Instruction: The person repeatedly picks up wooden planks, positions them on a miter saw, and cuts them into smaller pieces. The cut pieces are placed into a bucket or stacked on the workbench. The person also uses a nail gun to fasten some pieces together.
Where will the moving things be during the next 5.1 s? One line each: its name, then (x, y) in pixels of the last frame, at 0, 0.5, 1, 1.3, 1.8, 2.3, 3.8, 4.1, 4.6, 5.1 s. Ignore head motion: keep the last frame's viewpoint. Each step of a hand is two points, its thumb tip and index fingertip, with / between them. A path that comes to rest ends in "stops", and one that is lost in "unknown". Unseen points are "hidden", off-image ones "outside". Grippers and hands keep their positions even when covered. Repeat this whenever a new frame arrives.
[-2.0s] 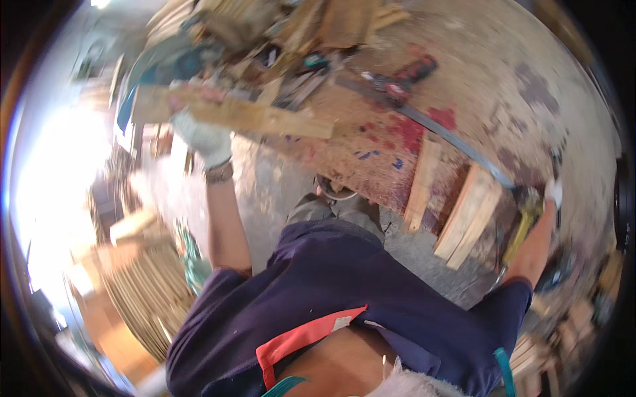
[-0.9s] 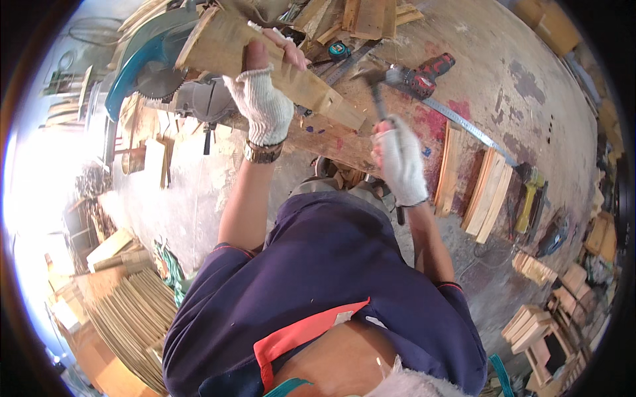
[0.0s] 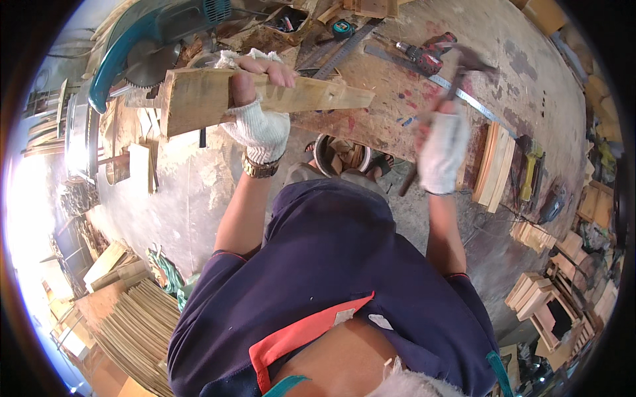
claw hammer: (449, 97) (363, 125) (428, 92) (410, 147) (403, 128) (402, 143) (388, 94) (384, 114) stops
medium-length wooden plank: (268, 94) (278, 117) (280, 57) (299, 37) (271, 38) (348, 116) (265, 107) (306, 107) (279, 139) (208, 183)
left hand: (227, 81)/(256, 71) (249, 97)/(271, 89) (306, 18)/(303, 22) (328, 8)/(322, 14) (284, 7)/(281, 4) (291, 133)/(298, 137) (233, 150)/(244, 146) (270, 131)/(289, 139) (283, 197)/(289, 187) (211, 172)/(210, 157)
right hand: (436, 115)/(428, 111) (364, 134)/(369, 131) (412, 118)/(423, 107) (385, 119)/(395, 114) (399, 134)/(405, 136) (399, 154)/(403, 151) (366, 110)/(383, 103) (296, 125)/(304, 121) (321, 181)/(334, 175) (255, 192)/(261, 179)

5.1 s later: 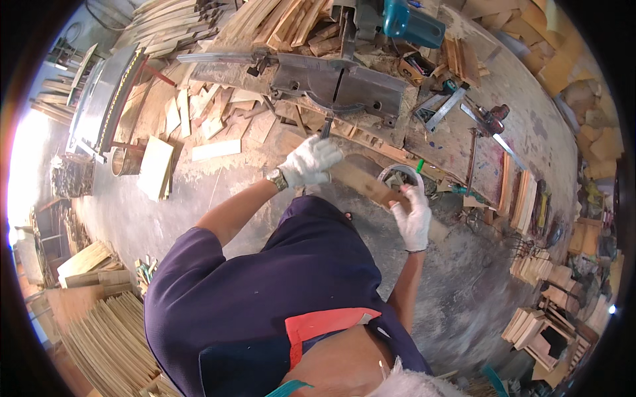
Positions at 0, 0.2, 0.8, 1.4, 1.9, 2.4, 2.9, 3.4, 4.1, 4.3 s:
medium-length wooden plank: (360, 181) (342, 110) (324, 68) (306, 65) (310, 62) (309, 57) (311, 58) (368, 75) (385, 92) (387, 95)
short cut wood piece: hidden hidden hidden hidden hidden hidden hidden (312, 89) (375, 217) (385, 243)
teal and silver miter saw: (388, 22) (388, 22) (383, 24) (378, 66) (379, 77) (378, 77) (374, 82) (375, 17) (371, 14) (371, 14)
left hand: (325, 175)/(335, 159) (316, 122)/(320, 100) (312, 88)/(311, 73) (311, 85)/(306, 58) (310, 88)/(305, 62) (307, 90)/(301, 63) (307, 88)/(301, 63) (287, 105)/(281, 84) (350, 98)/(346, 76) (346, 95)/(346, 77)
right hand: (395, 201)/(404, 189) (432, 183)/(445, 170) (414, 21)/(431, 6) (380, 113)/(393, 108) (374, 124)/(393, 116) (369, 128)/(389, 120) (362, 131)/(385, 124) (397, 1)/(417, 8) (387, 251)/(376, 248) (380, 274)/(371, 265)

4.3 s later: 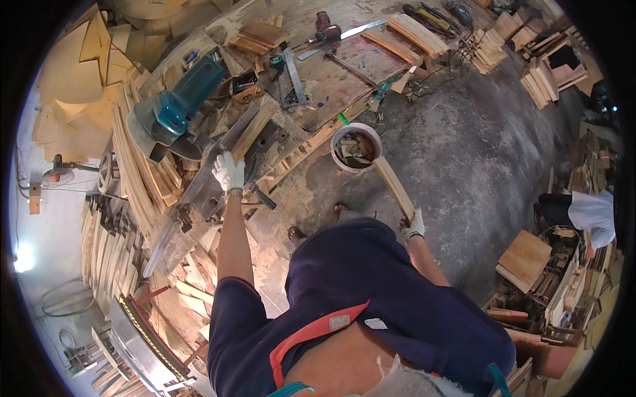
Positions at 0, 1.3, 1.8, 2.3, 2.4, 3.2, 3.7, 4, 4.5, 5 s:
medium-length wooden plank: (253, 131) (193, 199) (211, 256) outside hidden hidden hidden hidden hidden hidden
teal and silver miter saw: (174, 111) (174, 111) (174, 111) (174, 111) (174, 111) (174, 111) (181, 113) (186, 116) stops
left hand: (243, 160)/(228, 152) (209, 202)/(186, 191) (251, 238)/(241, 234) (301, 392)/(297, 388) outside (180, 250)/(184, 246) (148, 117)/(145, 113) (160, 102)/(161, 100) (163, 98)/(168, 91) (159, 99)/(163, 96)
right hand: (420, 207)/(407, 210) (386, 200)/(382, 203) (337, 195)/(341, 192) (298, 192)/(305, 190) (298, 193)/(305, 191) (351, 186)/(353, 184) (183, 103)/(193, 77) (178, 114)/(178, 92) (181, 109)/(181, 92) (179, 109)/(182, 92)

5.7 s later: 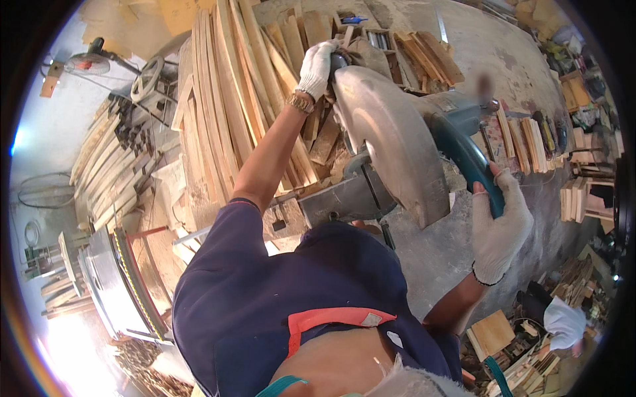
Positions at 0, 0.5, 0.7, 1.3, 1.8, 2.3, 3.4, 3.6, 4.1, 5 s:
long wooden plank: hidden hidden hidden hidden hidden (265, 88) (344, 232) (367, 238) (406, 263) (441, 203)
left hand: (328, 46)/(340, 45) (324, 39)/(332, 35) (327, 51)/(335, 45) (300, 68)/(301, 52) (238, 138)/(237, 139) (306, 162)/(289, 151) (367, 314)/(356, 296) (394, 319)/(386, 299) (364, 276)/(361, 262) (429, 212)/(431, 206)
right hand: (480, 183)/(494, 171) (480, 182)/(493, 165) (473, 180)/(488, 163) (472, 175)/(487, 159) (491, 172)/(504, 156) (489, 170)/(499, 156) (379, 247)/(364, 250) (372, 264)/(363, 259) (434, 328)/(436, 323) (479, 201)/(472, 193)

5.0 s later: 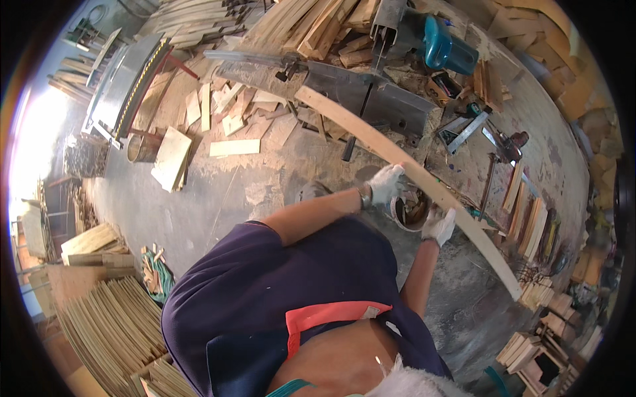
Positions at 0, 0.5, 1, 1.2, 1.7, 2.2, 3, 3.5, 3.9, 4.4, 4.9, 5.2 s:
teal and silver miter saw: (417, 35) (417, 35) (417, 35) (417, 35) (417, 35) (417, 35) (402, 77) (399, 89) (392, 86) (415, 33) stops
long wooden plank: (417, 177) (421, 130) (405, 118) (406, 120) (417, 122) (405, 108) (394, 102) (394, 106) (439, 122) (457, 127) stops
short cut wood piece: hidden hidden hidden hidden hidden hidden hidden hidden (343, 84) (345, 124) (441, 191) (520, 216)
left hand: (401, 165)/(406, 168) (337, 106)/(336, 99) (332, 95)/(330, 89) (329, 93)/(324, 69) (325, 93)/(323, 70) (332, 91)/(330, 67) (339, 92)/(338, 67) (336, 93)/(334, 68) (329, 90)/(330, 66) (316, 136)/(316, 118) (371, 120)/(369, 100) (369, 110)/(372, 92)
right hand: (453, 209)/(451, 204) (463, 151)/(458, 150) (456, 141)/(452, 140) (455, 145)/(452, 143) (453, 142)/(445, 144) (458, 40)/(461, 29) (407, 135)/(422, 132) (395, 149)/(418, 141) (389, 138)/(415, 131) (442, 65)/(437, 66) (460, 229)/(453, 224) (508, 238)/(501, 231)

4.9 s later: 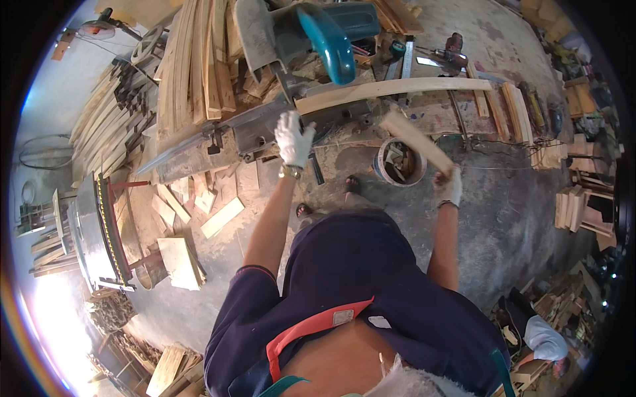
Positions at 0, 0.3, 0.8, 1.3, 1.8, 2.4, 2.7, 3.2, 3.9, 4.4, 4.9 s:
teal and silver miter saw: (293, 38) (293, 38) (293, 38) (299, 46) (305, 56) (310, 53) (309, 52) (305, 33) stops
long wooden plank: (393, 87) (394, 87) (324, 104) (305, 113) (309, 109) (314, 100) (316, 111) (315, 144) (425, 216) (359, 178) (335, 121)
short cut wood piece: (417, 141) (499, 114) (490, 104) stops
left hand: (315, 129)/(301, 113) (307, 118)/(297, 101) (241, 139)/(232, 124) (250, 132)/(228, 111) (259, 126)/(234, 103) (250, 115)/(237, 105) (256, 129)/(230, 106) (272, 195)/(260, 182) (290, 219)/(278, 201) (295, 202)/(291, 182) (292, 142)/(280, 125)
right hand: (455, 163)/(447, 162) (501, 141)/(491, 138) (419, 39)/(422, 16) (325, 28)/(333, 14) (338, 50)/(343, 18) (336, 42)/(340, 34) (333, 42)/(335, 32) (375, 58)/(379, 58) (373, 202)/(372, 200) (395, 190)/(398, 176) (400, 97)/(418, 69)

